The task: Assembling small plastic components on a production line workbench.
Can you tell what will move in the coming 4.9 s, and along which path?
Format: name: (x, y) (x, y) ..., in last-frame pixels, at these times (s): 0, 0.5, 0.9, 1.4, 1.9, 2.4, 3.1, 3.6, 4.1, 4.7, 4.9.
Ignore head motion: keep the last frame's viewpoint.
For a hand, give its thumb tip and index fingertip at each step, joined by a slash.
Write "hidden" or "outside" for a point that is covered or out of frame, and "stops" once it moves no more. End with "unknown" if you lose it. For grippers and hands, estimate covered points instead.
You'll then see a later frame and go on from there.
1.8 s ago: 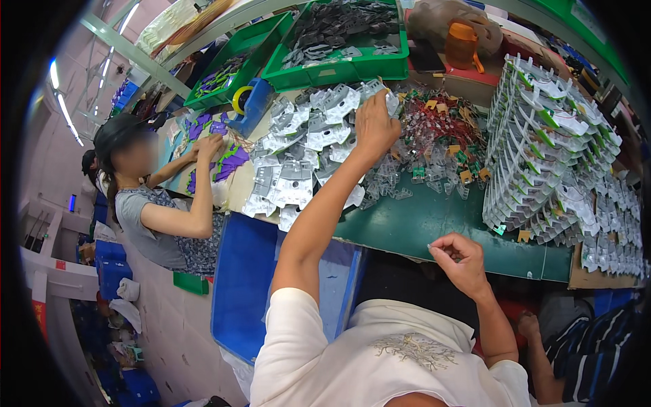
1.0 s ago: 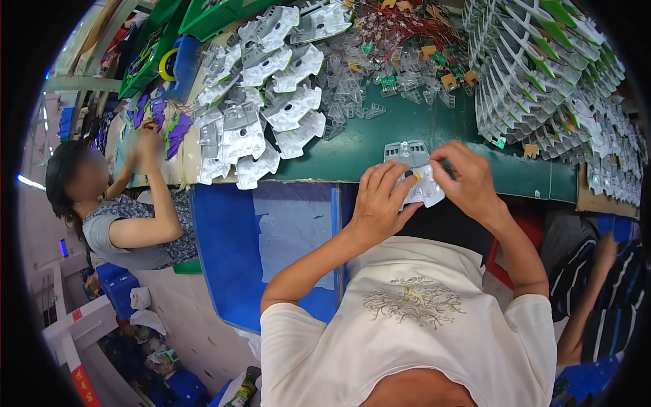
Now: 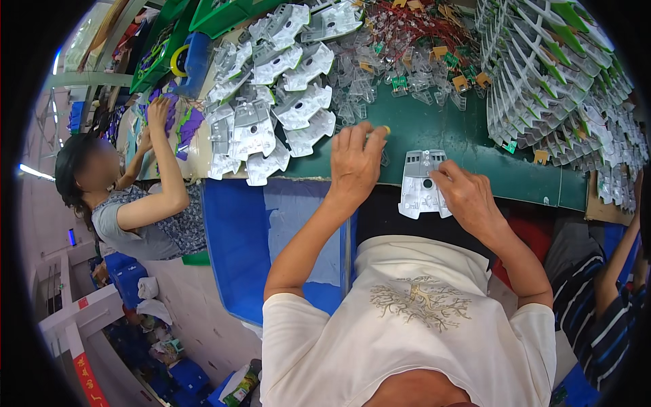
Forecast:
silver plastic housing: (424, 183) (427, 184) (429, 186) (432, 187) (434, 186) (436, 184) (433, 183) (429, 188) (438, 180) (601, 138) (598, 135)
small circuit board with wires: hidden hidden hidden hidden (428, 203) (430, 192) (436, 190) (425, 201) (437, 196) (602, 148) hidden
small clear plastic piece: (382, 157) (420, 166) (429, 163) hidden hidden hidden hidden hidden hidden hidden hidden
left hand: (382, 147)/(383, 138) (401, 183)/(408, 171) (418, 184)/(423, 173) (421, 180)/(429, 146) (422, 183)/(444, 151) (420, 175)/(438, 144) (420, 170)/(438, 142) (414, 177)/(430, 149) (412, 169)/(424, 145) (407, 160)/(413, 149) (407, 160)/(411, 150)
right hand: (446, 188)/(440, 179) (449, 185)/(438, 173) (444, 180)/(442, 175) (441, 199)/(450, 182) (455, 208)/(450, 197) (467, 199)/(470, 191) (430, 200)/(441, 188) (425, 207)/(433, 194) (473, 194)/(480, 188) (617, 162)/(618, 159) (616, 149)/(616, 146)

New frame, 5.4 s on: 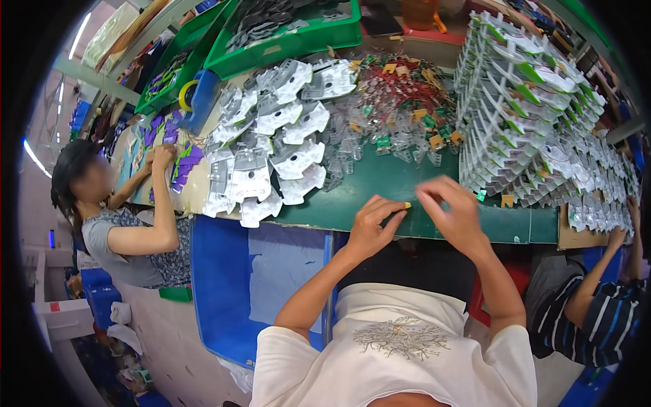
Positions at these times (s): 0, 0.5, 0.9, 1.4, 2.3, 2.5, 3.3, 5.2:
silver plastic housing: (288, 79) (288, 79) (288, 79) (288, 79) (288, 79) (288, 79) (288, 79) (394, 224)
small circuit board with wires: (384, 144) (363, 164) (412, 201) (438, 250) (409, 237) hidden hidden (455, 218)
left hand: (401, 214)/(402, 207) (402, 217)/(404, 210) (404, 225)/(405, 219) (367, 184)/(379, 176) (393, 211)/(392, 200) (396, 207)/(392, 197) (335, 107)/(329, 91) (368, 162)/(377, 152)
right hand: (424, 194)/(425, 189) (364, 145)/(369, 147) (407, 194)/(410, 194) (434, 241)/(438, 239) (405, 216)/(400, 207) (406, 208)/(407, 206) (426, 199)/(427, 199) (413, 225)/(409, 223)

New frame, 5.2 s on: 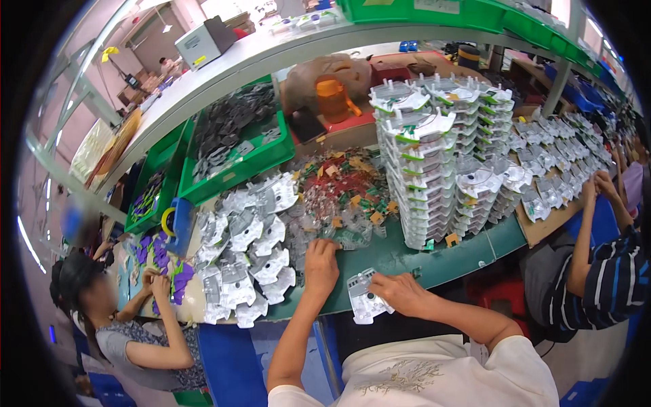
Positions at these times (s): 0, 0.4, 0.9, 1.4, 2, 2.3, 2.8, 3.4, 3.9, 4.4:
silver plastic housing: (368, 296) (371, 297) (370, 296) (372, 294) (376, 291) (378, 297) (378, 289) (381, 293) stops
small circuit board with wires: (416, 273) (416, 273) (415, 272) (417, 270) (420, 266) (422, 270) hidden hidden hidden (380, 292)
small clear plastic piece: hidden hidden hidden (341, 253) (339, 271) (370, 285) (372, 273) (374, 275) hidden hidden
left hand: (330, 253)/(334, 243) (346, 246)/(339, 247) (345, 241)/(339, 236) (347, 266)/(342, 248) (331, 292)/(339, 277) (362, 306)/(364, 295) (360, 294)/(367, 284) (370, 295)/(372, 285) (375, 291)/(375, 266) (374, 293)/(384, 265)
right hand: (382, 292)/(378, 292) (385, 292)/(379, 291) (384, 290)/(380, 290) (385, 288)/(381, 289) (388, 286)/(384, 286) (391, 290)/(385, 289) (391, 281)/(382, 279) (387, 282)/(389, 277) (394, 294)/(396, 283) (397, 301)/(390, 296)

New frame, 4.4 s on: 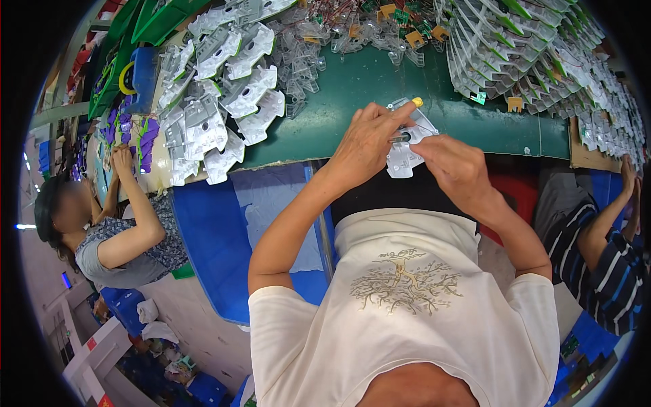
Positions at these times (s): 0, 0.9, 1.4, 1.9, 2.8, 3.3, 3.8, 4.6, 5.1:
silver plastic housing: (409, 140) (500, 159) (591, 131) (586, 80) hidden hidden hidden hidden hidden
small circuit board with wires: (403, 138) (495, 162) (591, 134) hidden hidden hidden hidden hidden hidden
left hand: (392, 138)/(416, 102) (373, 120)/(384, 107) (387, 130)/(392, 119) (393, 132)/(396, 123) (407, 138)/(404, 130) (392, 126)/(391, 117) (363, 108)/(362, 92) (369, 87)/(370, 74) (275, 15)/outside
right hand: (425, 157)/(418, 148) (522, 181)/(525, 177) (608, 158)/(609, 152) (606, 91)/(604, 84) (355, 32)/(351, 32) (371, 22)/(367, 25) (396, 105)/(396, 100) (385, 92)/(382, 89) (410, 114)/(411, 114)

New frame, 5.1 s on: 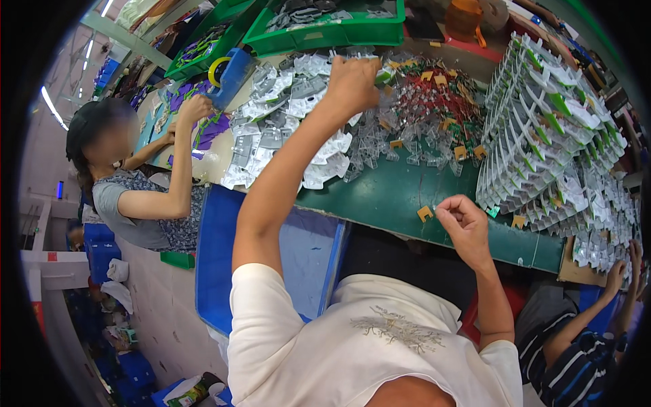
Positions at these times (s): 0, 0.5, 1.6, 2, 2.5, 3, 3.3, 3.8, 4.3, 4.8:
silver plastic housing: (361, 69) (398, 215) (405, 231) (405, 233) (407, 233) (409, 235) (408, 233) (409, 233) (419, 231) (542, 239)
small circuit board with wires: hidden hidden hidden (463, 221) hidden hidden hidden (405, 237) (407, 240) (532, 252)
small clear plastic piece: hidden hidden (380, 173) (405, 210) (408, 212) hidden hidden hidden hidden hidden
left hand: (367, 89)/(374, 74) (379, 237)/(388, 235) (380, 193)/(382, 184) (386, 228)/(399, 219) (397, 230)/(403, 218) (400, 228)/(414, 200) (398, 228)/(420, 202) (400, 229)/(420, 202) (403, 223)/(422, 196) (393, 203)/(400, 185)
right hand: (438, 210)/(438, 210) (427, 219)/(429, 214) (423, 234)/(413, 224) (421, 233)/(413, 224) (419, 228)/(423, 220) (415, 244)/(426, 231) (442, 234)/(433, 228) (428, 248)/(423, 239) (438, 245)/(444, 235) (559, 264)/(564, 264)

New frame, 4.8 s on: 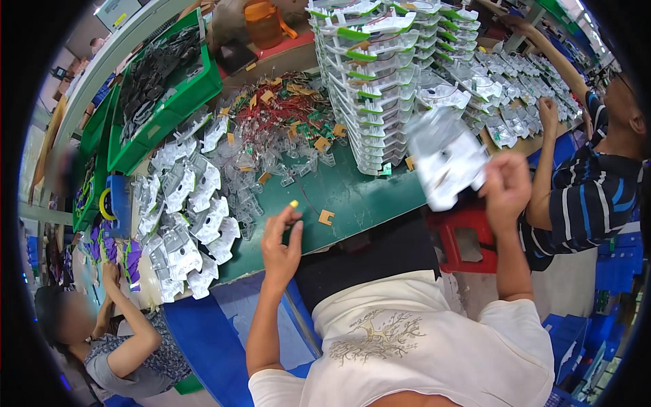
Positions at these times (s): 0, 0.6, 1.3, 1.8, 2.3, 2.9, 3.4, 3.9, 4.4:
silver plastic housing: (448, 158) (457, 82) hidden hidden hidden hidden hidden hidden hidden
silver plastic housing: (215, 132) (215, 132) (215, 132) (215, 132) (215, 132) (215, 132) (215, 132) (218, 126) (221, 155)
small tan circuit board with wires: (325, 217) (325, 217) (336, 226) (354, 239) hidden hidden hidden hidden hidden
left hand: (298, 226)/(292, 207) (311, 225)/(308, 212) (307, 218)/(304, 209) (324, 213)/(321, 204) (330, 217)/(324, 209) (329, 224)/(322, 214) (323, 220)/(322, 194) (207, 131)/(209, 116) (239, 184)/(242, 176)
right hand: (481, 164)/(486, 160) (471, 87)/(475, 82) (321, 177)/(318, 173) (341, 216)/(335, 209) (339, 215)/(337, 212) (336, 224)/(334, 220) (332, 220)/(329, 217) (355, 209)/(357, 207) (368, 212)/(369, 211)

